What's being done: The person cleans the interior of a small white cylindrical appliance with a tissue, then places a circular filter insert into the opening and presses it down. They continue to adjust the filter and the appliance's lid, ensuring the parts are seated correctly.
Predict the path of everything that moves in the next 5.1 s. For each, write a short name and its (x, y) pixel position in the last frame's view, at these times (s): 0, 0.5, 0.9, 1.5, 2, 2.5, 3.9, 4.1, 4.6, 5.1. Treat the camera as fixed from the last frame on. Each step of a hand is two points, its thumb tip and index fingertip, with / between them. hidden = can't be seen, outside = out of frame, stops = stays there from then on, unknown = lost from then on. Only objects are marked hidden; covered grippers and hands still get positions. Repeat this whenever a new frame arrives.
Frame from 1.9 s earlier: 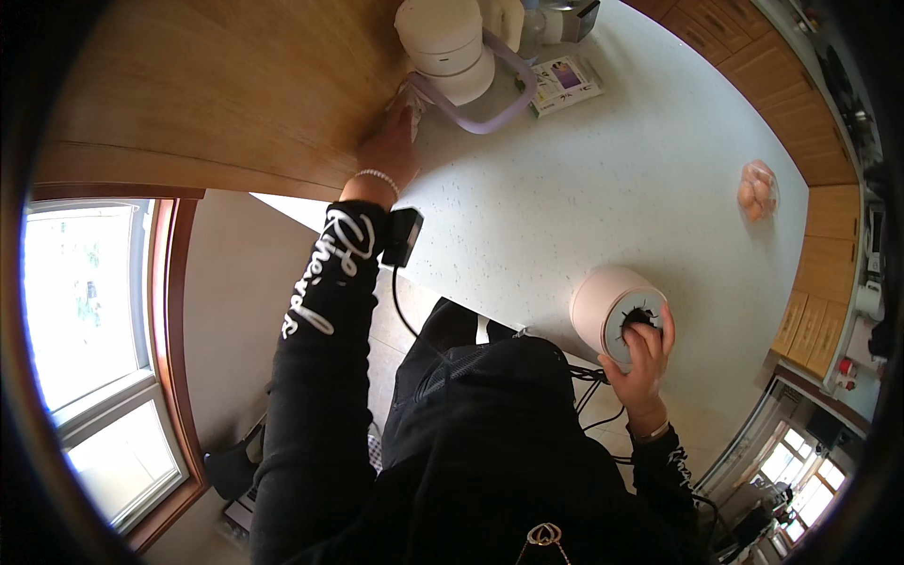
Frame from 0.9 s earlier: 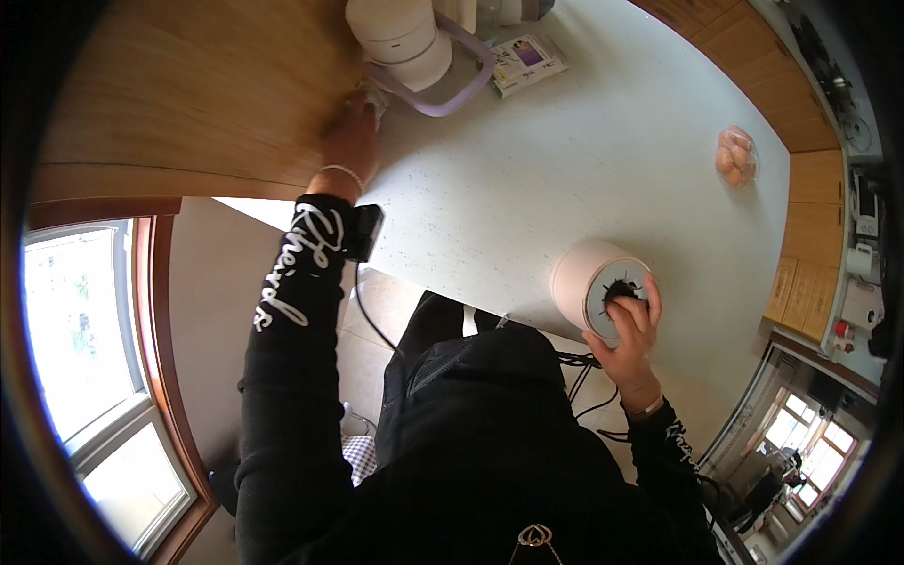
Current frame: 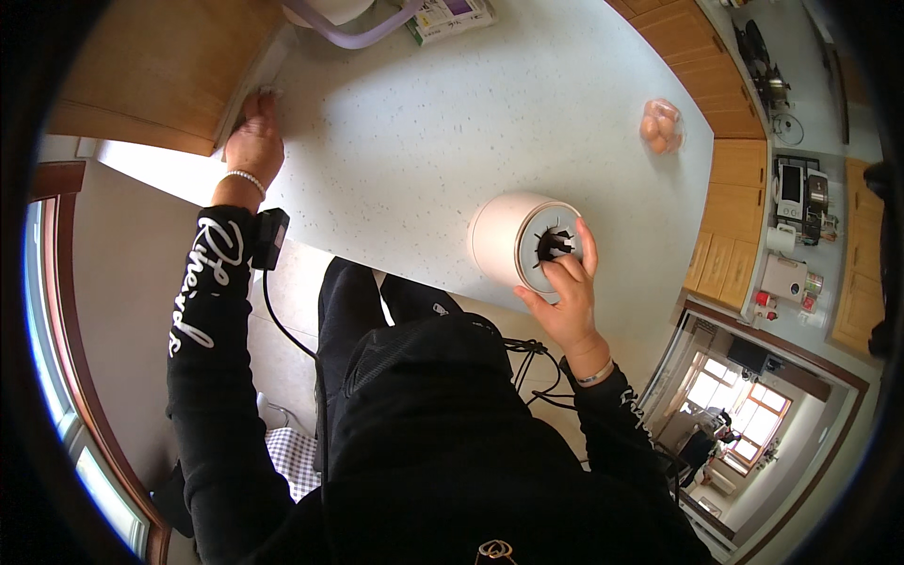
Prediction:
pale pink cylindrical appliance: (520, 242) (555, 225) (531, 213) (492, 197) (480, 193) (489, 197) (496, 215) (493, 215) (489, 212) (482, 225)
gray slotted ring insert: (552, 247) (619, 232) (593, 221) (539, 200) (538, 204) (537, 208) (528, 226) stops
crumpled white tissue: (266, 96) (276, 101) (402, 146) (470, 204) (458, 215) (511, 194) (462, 176) (454, 183) (496, 165) (542, 178)
left hand: (267, 126)/(268, 96) (271, 122)/(275, 111) (369, 143)/(376, 148) (495, 236)/(513, 193) (516, 218)/(542, 190) (488, 185)/(510, 176) (448, 180)/(461, 170) (440, 190)/(455, 178) (474, 172)/(494, 166) (509, 179)/(526, 174)
right hand: (518, 286)/(540, 273) (605, 241)/(597, 222) (578, 229)/(573, 214) (499, 235)/(519, 222) (483, 241)/(519, 207) (493, 234)/(511, 226) (493, 262)/(511, 251) (496, 270)/(512, 225) (471, 246)/(492, 230) (472, 257)/(491, 240)

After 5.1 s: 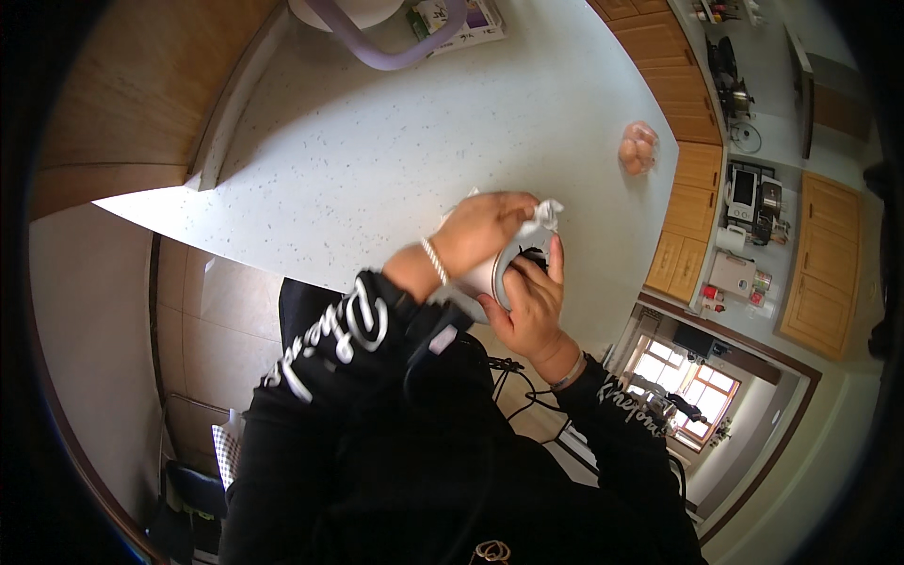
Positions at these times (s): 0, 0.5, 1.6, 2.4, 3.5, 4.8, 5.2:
pale pink cylindrical appliance: (489, 263) (506, 266) (519, 264) (535, 278) (528, 292) stops
gray slotted ring insert: (528, 266) (538, 279) (551, 277) (560, 294) (538, 295) (563, 306) (563, 306)
crumpled white tissue: (544, 215) (459, 234) (535, 260) (529, 272) (562, 261) (608, 307) (556, 258)
left hand: (513, 215)/(526, 207) (451, 242)/(459, 221) (522, 256)/(538, 231) (524, 277)/(537, 249) (553, 259)/(565, 258) (519, 322)/(563, 265) (508, 326)/(559, 263)
right hand: (479, 296)/(496, 278) (508, 324)/(521, 298) (497, 300)/(516, 290) (511, 317)/(528, 303) (551, 295)/(568, 266) (595, 316)/(608, 297) (558, 277)/(565, 263)

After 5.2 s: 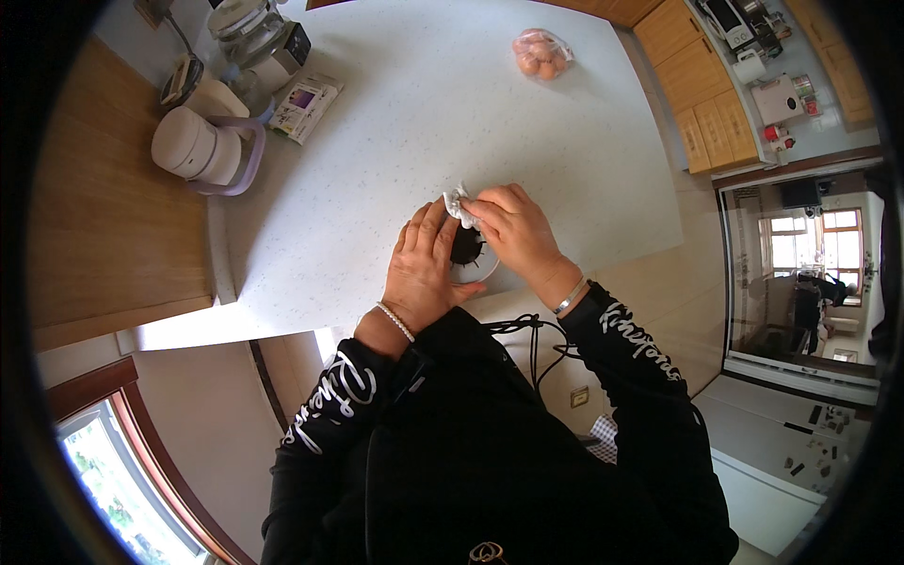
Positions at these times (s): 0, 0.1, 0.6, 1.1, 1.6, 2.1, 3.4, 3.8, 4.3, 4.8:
gray slotted ring insert: (465, 244) (465, 244) (468, 240) (463, 238) (466, 231) (439, 212) (463, 238) (465, 240) (455, 212) (417, 202)
crumpled white tissue: (459, 206) (478, 212) (530, 262) (518, 263) (484, 245) (530, 219) (508, 282) (508, 279) (514, 270) (508, 253)
left hand: (473, 287)/(455, 209) (472, 287)/(459, 216) (471, 279)/(465, 262) (456, 261)/(454, 259) (454, 246)/(451, 243) (401, 205)/(421, 213) (471, 278)/(471, 264) (465, 276)/(468, 252) (433, 226)/(436, 228) (372, 187)/(389, 192)
right hand: (480, 220)/(467, 204) (493, 231)/(483, 213) (530, 266)/(527, 265) (511, 263)/(512, 238) (479, 256)/(479, 240) (528, 194)/(519, 187) (502, 277)/(512, 277) (497, 251)/(506, 251) (521, 229)/(511, 239) (506, 244)/(499, 223)

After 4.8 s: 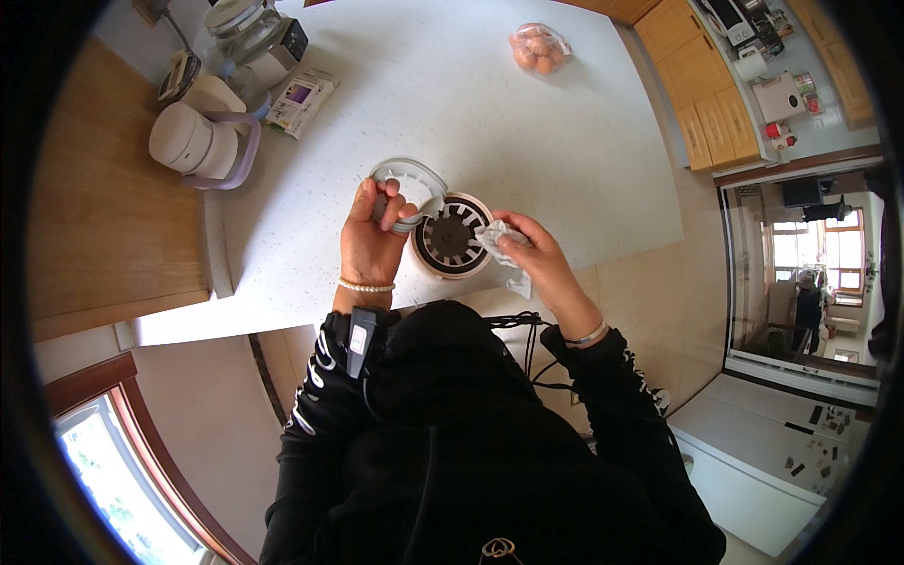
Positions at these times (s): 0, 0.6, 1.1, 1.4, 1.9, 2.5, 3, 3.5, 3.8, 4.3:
gray slotted ring insert: (408, 194) (419, 224) (417, 194) (368, 221) (348, 251) (342, 274) (343, 278) (329, 258) (339, 268) (302, 220)
crumpled white tissue: (503, 246) (511, 210) (435, 202) (423, 231) (354, 210) (369, 264) (314, 259) (338, 200) (326, 245) (272, 271)
left hand: (365, 180)/(382, 184) (368, 193)/(395, 212) (332, 204)/(380, 186) (312, 219)/(350, 187) (308, 246)/(338, 227) (293, 254)/(335, 220) (338, 281)/(354, 233) (295, 260)/(324, 217) (340, 276)/(357, 232) (267, 239)/(290, 196)
right hand: (501, 237)/(494, 216) (519, 189)/(501, 174) (422, 210)/(422, 192) (424, 210)/(418, 176) (341, 215)/(331, 199) (363, 248)/(338, 198) (308, 237)/(295, 225) (338, 165)/(326, 139) (329, 221)/(308, 212) (275, 277)/(252, 264)

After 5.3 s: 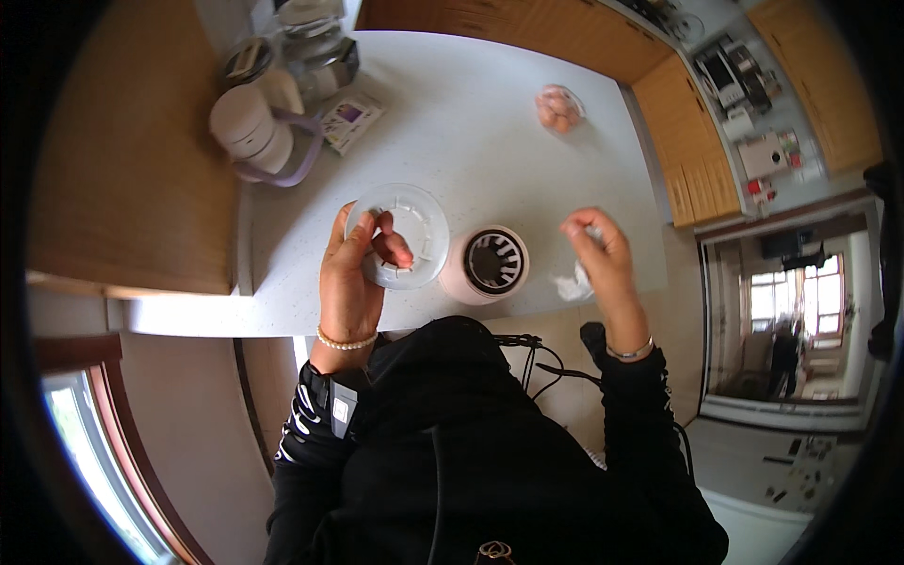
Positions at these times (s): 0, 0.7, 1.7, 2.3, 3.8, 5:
gray slotted ring insert: (397, 236) (488, 265) stops
crumpled white tissue: (575, 280) (520, 316) (518, 313) (520, 304) (512, 241) hidden
left hand: (366, 217)/(383, 219) (477, 239)/(482, 230) (468, 252)/(469, 228) (471, 239)/(468, 226) (476, 235)/(478, 229) (467, 247)/(475, 227)
right hand: (566, 228)/(562, 228) (510, 271)/(514, 288) (513, 274)/(519, 282) (512, 262)/(518, 277) (489, 238)/(504, 240) (509, 259)/(500, 231)

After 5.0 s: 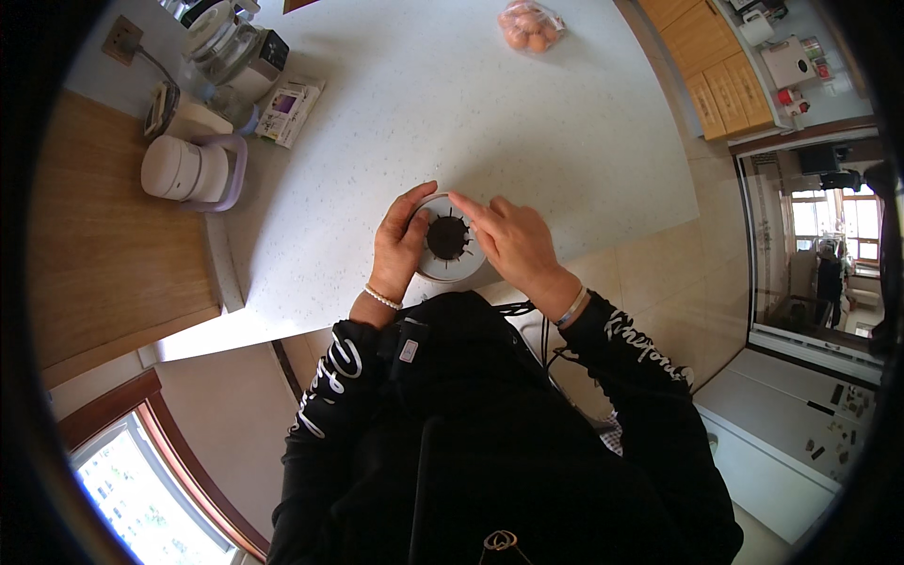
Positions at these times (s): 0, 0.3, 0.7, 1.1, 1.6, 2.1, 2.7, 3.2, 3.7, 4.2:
gray slotted ring insert: (448, 237) (447, 237) (446, 241) (446, 241) (447, 239) (446, 239) (448, 239) (446, 241) (445, 240) (362, 191)
crumpled white tissue: hidden hidden hidden hidden (493, 236) (499, 248) (479, 202) (494, 249) (493, 250) (520, 240)
left hand: (427, 216)/(433, 191) (437, 205)/(438, 188) (435, 215)/(439, 197) (431, 214)/(432, 204) (429, 208)/(426, 198) (430, 207)/(430, 195) (437, 211)/(431, 194) (430, 210)/(436, 196) (431, 210)/(436, 193) (342, 194)/(350, 189)
right hand: (476, 223)/(455, 195) (475, 226)/(454, 195) (474, 227)/(462, 202) (474, 222)/(471, 207) (464, 211)/(473, 199) (458, 205)/(458, 198) (455, 200)/(464, 197) (445, 206)/(451, 200) (449, 198)/(450, 191) (526, 211)/(528, 199)

